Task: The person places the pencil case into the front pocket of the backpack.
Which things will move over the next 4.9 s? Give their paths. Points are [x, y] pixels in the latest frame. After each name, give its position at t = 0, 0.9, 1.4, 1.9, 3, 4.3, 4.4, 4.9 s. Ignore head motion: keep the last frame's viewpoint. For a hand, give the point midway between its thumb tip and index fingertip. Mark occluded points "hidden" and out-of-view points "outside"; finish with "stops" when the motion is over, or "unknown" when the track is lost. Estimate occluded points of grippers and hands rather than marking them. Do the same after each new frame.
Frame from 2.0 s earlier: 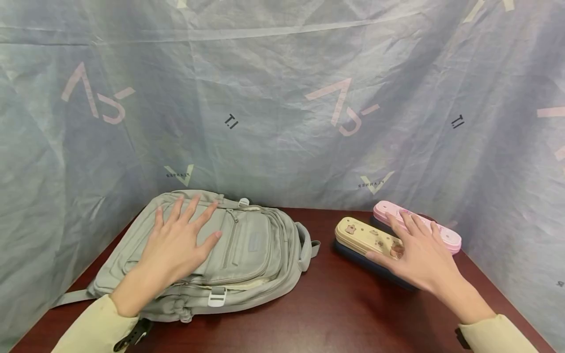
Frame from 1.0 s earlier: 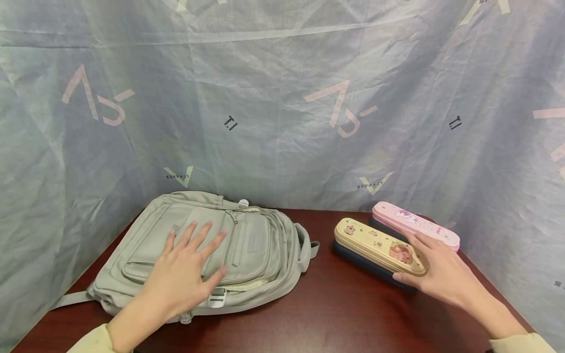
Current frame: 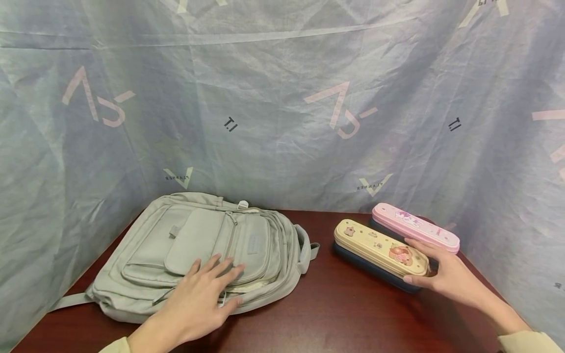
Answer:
left hand: [245, 282] [246, 276] [249, 273] [249, 269] [238, 271] [176, 221] [173, 221] [156, 225]

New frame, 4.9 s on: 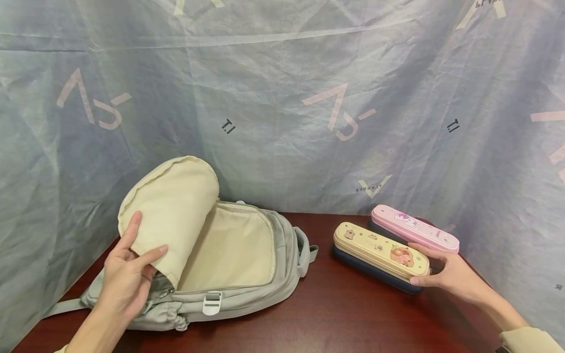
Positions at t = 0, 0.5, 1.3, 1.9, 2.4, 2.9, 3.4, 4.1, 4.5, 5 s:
yellow cartoon pencil case: [381, 251] [381, 251] [381, 251] [381, 251] [381, 251] [383, 252] [385, 251] [384, 248] [379, 245] [371, 241]
right hand: [411, 261] [411, 262] [410, 261] [412, 262] [411, 262] [410, 263] [414, 261] [414, 253] [407, 250] [399, 244]

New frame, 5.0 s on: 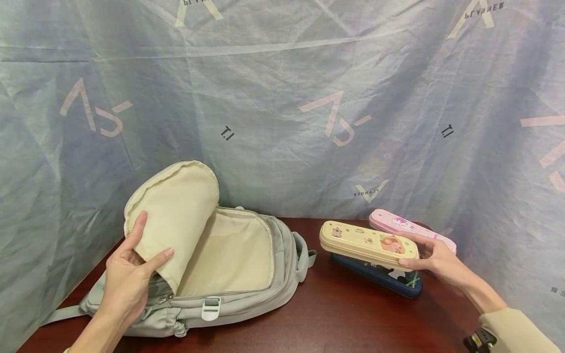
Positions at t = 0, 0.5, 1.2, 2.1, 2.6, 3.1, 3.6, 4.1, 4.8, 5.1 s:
yellow cartoon pencil case: [369, 244] [356, 239] [334, 235] [308, 227] [297, 228] [286, 229] [273, 231] [260, 233] [245, 238] [240, 240]
right hand: [396, 248] [383, 241] [360, 235] [333, 227] [323, 226] [311, 227] [298, 227] [285, 228] [269, 229] [264, 230]

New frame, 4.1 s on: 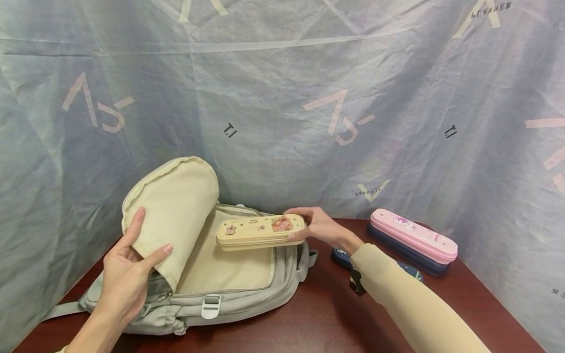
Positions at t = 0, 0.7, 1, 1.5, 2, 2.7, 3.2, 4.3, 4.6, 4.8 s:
yellow cartoon pencil case: [261, 231] [247, 236] [242, 237] [233, 238] [225, 236] [222, 236] [220, 239] [219, 241] [217, 241] [214, 241]
right hand: [286, 226] [271, 228] [265, 228] [255, 228] [246, 228] [245, 228] [245, 232] [248, 237] [244, 236] [241, 236]

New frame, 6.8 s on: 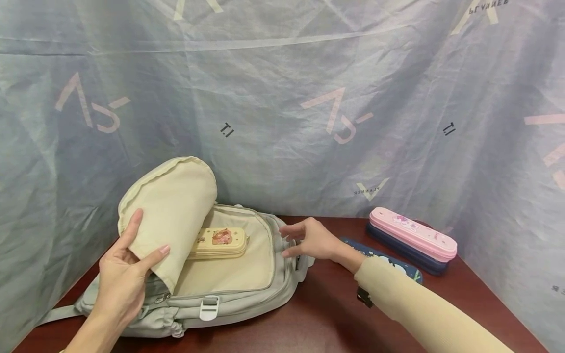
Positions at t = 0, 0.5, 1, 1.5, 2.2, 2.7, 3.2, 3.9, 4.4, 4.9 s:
navy panda pencil case: [380, 257] [380, 257] [380, 257] [380, 257] [380, 257] [379, 266] [378, 266] [377, 268] [376, 269] [377, 272]
right hand: [282, 243] [317, 252] [356, 262] [383, 272] [406, 272] [406, 275] [405, 275] [404, 276] [404, 277] [409, 277]

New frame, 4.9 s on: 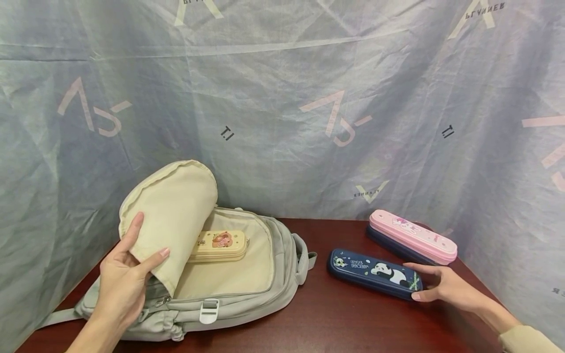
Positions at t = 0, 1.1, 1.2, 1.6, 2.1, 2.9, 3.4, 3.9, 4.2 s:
navy panda pencil case: [375, 274] [374, 276] [374, 276] [374, 276] [375, 274] [374, 272] [375, 264] [369, 259] [362, 256]
right hand: [409, 279] [408, 278] [407, 278] [405, 278] [407, 274] [407, 273] [406, 266] [401, 259] [395, 257]

